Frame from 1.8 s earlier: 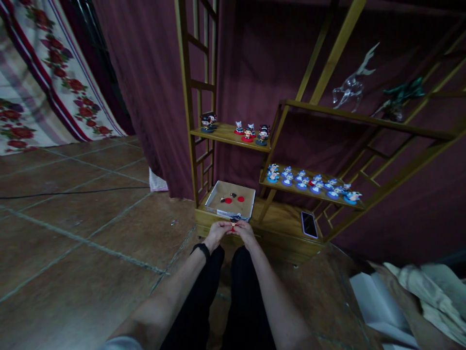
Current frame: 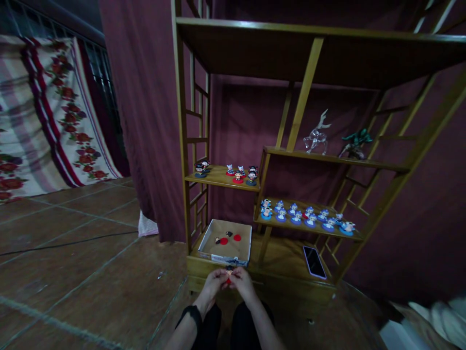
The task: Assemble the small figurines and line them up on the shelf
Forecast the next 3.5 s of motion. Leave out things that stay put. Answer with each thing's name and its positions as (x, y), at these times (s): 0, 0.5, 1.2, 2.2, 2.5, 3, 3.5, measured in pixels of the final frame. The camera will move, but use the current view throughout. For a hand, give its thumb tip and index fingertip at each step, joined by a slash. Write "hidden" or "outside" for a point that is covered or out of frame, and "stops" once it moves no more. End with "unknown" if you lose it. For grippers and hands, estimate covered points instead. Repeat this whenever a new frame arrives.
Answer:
small black-haired figurine on red base: (229, 276) (232, 272) (226, 273) (220, 168) stops
left hand: (231, 275)/(229, 275) (236, 279)/(235, 272) (234, 282)/(231, 276) (224, 174)/(220, 169) (222, 174)/(218, 169) stops

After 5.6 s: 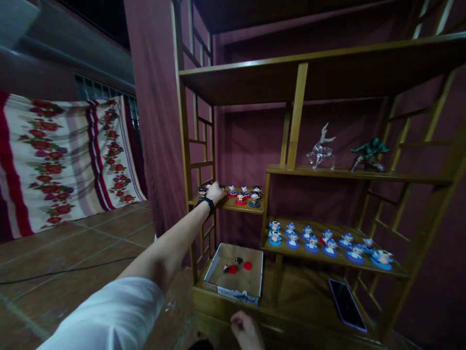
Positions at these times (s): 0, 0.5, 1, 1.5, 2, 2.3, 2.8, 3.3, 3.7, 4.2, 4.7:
small black-haired figurine: (239, 262) (239, 262) (239, 262) (239, 262) (239, 262) (239, 262) (239, 262) (239, 262) (239, 262) (250, 261) (247, 259)
left hand: (227, 195)/(221, 188) (225, 195)/(221, 188) (225, 194)/(221, 188) (225, 198)/(222, 184) (225, 296)/(223, 287) (224, 277)/(222, 271) (216, 259)/(216, 255) (214, 256)/(214, 252) (216, 256)/(216, 252) (217, 255)/(217, 251) (224, 259)/(223, 255)
right hand: (233, 325)/(230, 324) (235, 326)/(232, 324) (238, 327)/(234, 325) (239, 326)/(234, 325) (240, 323)/(234, 322) (242, 301)/(238, 302) (243, 266)/(241, 265) unknown

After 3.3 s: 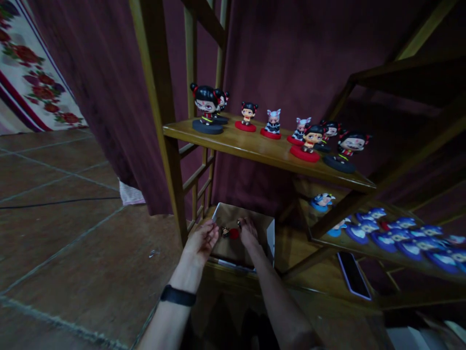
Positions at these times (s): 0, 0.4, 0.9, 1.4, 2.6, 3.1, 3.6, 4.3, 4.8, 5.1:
small black-haired figurine: (240, 224) (240, 224) (256, 228) (256, 228) (248, 234) (246, 232) (245, 235) (245, 238) (238, 231) (239, 233)
round red figurine base: (252, 229) (251, 228) (251, 227) (247, 231) (235, 235) (236, 234) (237, 236) (237, 240) stops
left hand: (214, 228)/(213, 222) (217, 228)/(217, 222) (218, 227)/(218, 221) (230, 232)/(228, 227) (237, 238)/(237, 232) (237, 234)/(237, 233) (237, 234)/(236, 237) (238, 238)/(236, 240) (237, 238)/(235, 236) (238, 239)/(236, 235)

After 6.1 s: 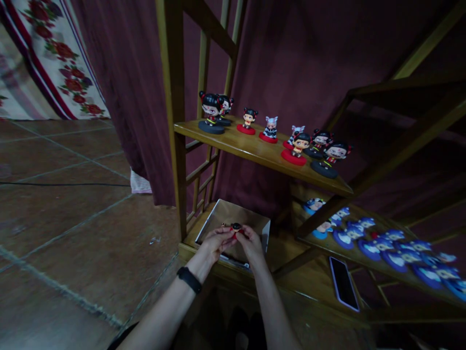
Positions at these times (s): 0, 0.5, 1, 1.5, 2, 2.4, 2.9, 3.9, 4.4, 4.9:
small black-haired figurine: (236, 227) (240, 233) (238, 226) (237, 243) (235, 298) (227, 322) (228, 312) (227, 308) (221, 313) (221, 307)
round red figurine base: (234, 236) (241, 222) (235, 234) (233, 254) (231, 313) (224, 338) (225, 329) (225, 325) (222, 303) (220, 321)
left hand: (236, 233)/(234, 230) (238, 228)/(237, 221) (238, 231)/(236, 225) (236, 246)/(235, 242) (230, 304)/(229, 295) (227, 327)/(224, 317) (228, 320)/(227, 312) (224, 306)/(224, 305) (220, 310)/(219, 293) (219, 306)/(219, 300)
right hand: (238, 233)/(236, 227) (246, 234)/(244, 229) (239, 230)/(239, 230) (242, 249)/(240, 247) (240, 314)/(237, 305) (229, 331)/(228, 321) (227, 321)/(228, 314) (228, 320)/(228, 313) (227, 325)/(228, 313) (228, 327)/(229, 312)

